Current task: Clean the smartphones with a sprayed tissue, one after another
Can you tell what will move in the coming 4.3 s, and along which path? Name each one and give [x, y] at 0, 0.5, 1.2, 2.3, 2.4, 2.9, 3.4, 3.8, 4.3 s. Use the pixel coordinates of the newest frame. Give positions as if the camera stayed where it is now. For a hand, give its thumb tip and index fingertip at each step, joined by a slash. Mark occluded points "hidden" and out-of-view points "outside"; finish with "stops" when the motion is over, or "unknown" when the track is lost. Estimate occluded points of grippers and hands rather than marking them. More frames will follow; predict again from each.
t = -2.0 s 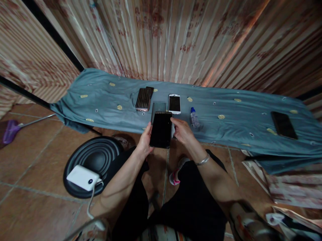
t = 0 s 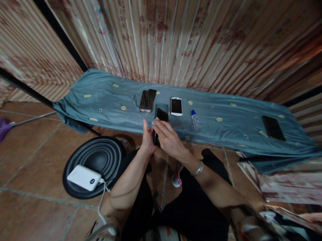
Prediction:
black smartphone: [159, 125] [158, 123] [155, 122] [173, 129] [173, 130] [166, 122] [158, 120] [161, 117] [160, 115]
white tissue: [154, 125] [154, 136] [165, 134] [185, 120] [185, 119] [177, 122] [169, 132] [168, 133] [167, 127]
left hand: [145, 120]/[162, 118] [140, 118]/[158, 115] [144, 117]/[159, 113] [165, 123]/[177, 125] [165, 124]/[178, 125] [159, 118]/[167, 117] [151, 115]/[157, 115] [152, 112]/[161, 113] [154, 124]/[155, 115]
right hand: [159, 133]/[150, 126] [159, 142]/[148, 134] [168, 137]/[162, 132] [182, 114]/[183, 115] [183, 112]/[184, 115] [171, 114]/[172, 120] [168, 120]/[164, 128] [166, 121]/[164, 128] [165, 117]/[165, 124]

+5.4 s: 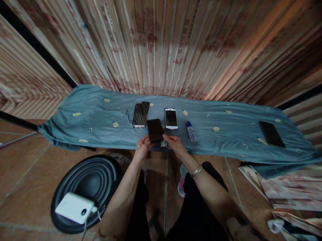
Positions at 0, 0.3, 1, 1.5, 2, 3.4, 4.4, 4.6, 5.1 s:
black smartphone: [155, 130] [156, 129] [159, 128] [159, 128] [159, 127] [153, 135] [170, 145] [169, 139] [167, 129]
white tissue: [164, 143] [164, 143] [170, 147] [172, 148] [172, 148] [167, 155] [182, 139] [180, 140] [181, 150]
left hand: [153, 140]/[151, 136] [153, 138]/[151, 136] [153, 140]/[152, 136] [154, 140]/[154, 135] [155, 139]/[153, 134] [147, 130]/[148, 130] [165, 138]/[167, 139] [163, 133]/[164, 135] [160, 125]/[162, 125]
right hand: [162, 134]/[164, 142] [163, 133]/[166, 143] [168, 142]/[165, 143] [167, 139]/[165, 141] [166, 139]/[166, 143] [161, 146]/[166, 153] [178, 127]/[177, 128] [177, 128]/[175, 131] [175, 142]/[173, 141]

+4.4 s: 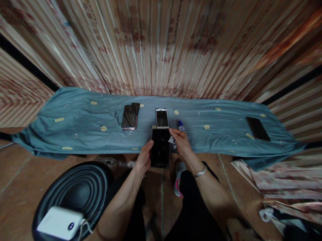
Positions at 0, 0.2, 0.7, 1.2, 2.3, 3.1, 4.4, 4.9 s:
black smartphone: [160, 147] [159, 142] [158, 131] [161, 124] [161, 118] stops
white tissue: [173, 141] [171, 142] [172, 152] [173, 145] [170, 134] [170, 136] [164, 144] [158, 146]
left hand: [155, 141]/[158, 141] [153, 136]/[155, 137] [150, 127]/[153, 127] [155, 125]/[154, 121] [160, 131]/[157, 121] [159, 131]/[157, 121] [168, 141]/[166, 140] [160, 142]/[159, 143]
right hand: [168, 129]/[167, 130] [167, 129]/[165, 133] [165, 144]/[164, 143] [167, 135]/[169, 135] [167, 126]/[167, 127] [168, 128]/[167, 127] [164, 138]/[159, 127] [180, 129]/[182, 127]

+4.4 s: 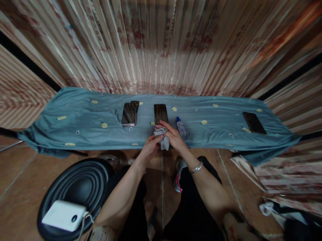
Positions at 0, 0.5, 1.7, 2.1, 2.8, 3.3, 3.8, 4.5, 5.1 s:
white tissue: [163, 137] [156, 140] [148, 137] [150, 139] [150, 139] [151, 140] [156, 128] [150, 133] [154, 130]
small spray bottle with blue cap: [181, 128] [180, 125] [159, 144] [160, 145] [172, 132] [182, 132] stops
left hand: [165, 135]/[164, 134] [158, 135]/[157, 137] [146, 134]/[149, 133] [147, 135]/[152, 133] [143, 134]/[149, 132] [140, 133]/[151, 130] [137, 126]/[134, 123] [136, 122]/[121, 111] [135, 123]/[118, 112]
right hand: [162, 132]/[158, 122] [178, 125]/[180, 123] [157, 146]/[150, 132] [157, 146]/[150, 135] [169, 134]/[168, 121] [158, 130]/[156, 135] [156, 122]/[156, 123] [151, 125]/[149, 127] [156, 122]/[155, 123]

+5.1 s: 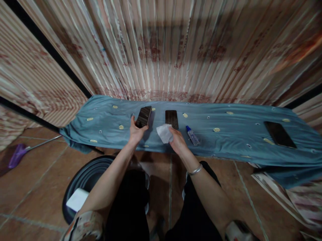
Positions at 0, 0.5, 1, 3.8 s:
white tissue: [165, 133] [175, 139] [179, 141] [159, 133]
black smartphone with silver-pink edge: [143, 117] [163, 139] [165, 143] hidden
left hand: [148, 126]/[133, 116] [166, 154]/[153, 133] [154, 141]/[159, 142] unknown
right hand: [166, 125]/[165, 127] [173, 125]/[174, 132] [174, 128]/[177, 132] [163, 142]/[159, 129]

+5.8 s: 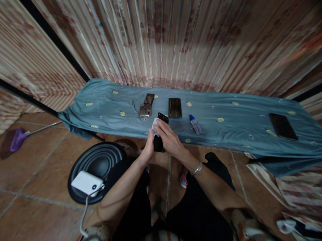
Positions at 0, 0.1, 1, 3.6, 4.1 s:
white tissue: [156, 126] [154, 127] [147, 141] [164, 120] [156, 133]
black smartphone with silver-pink edge: [160, 133] [159, 131] [148, 125] hidden [151, 127]
left hand: [151, 126]/[161, 123] [149, 126]/[160, 124] [131, 125]/[154, 120] unknown
right hand: [161, 134]/[152, 127] [159, 137]/[151, 129] [153, 148]/[144, 140] [167, 126]/[163, 114] [162, 140]/[154, 129]

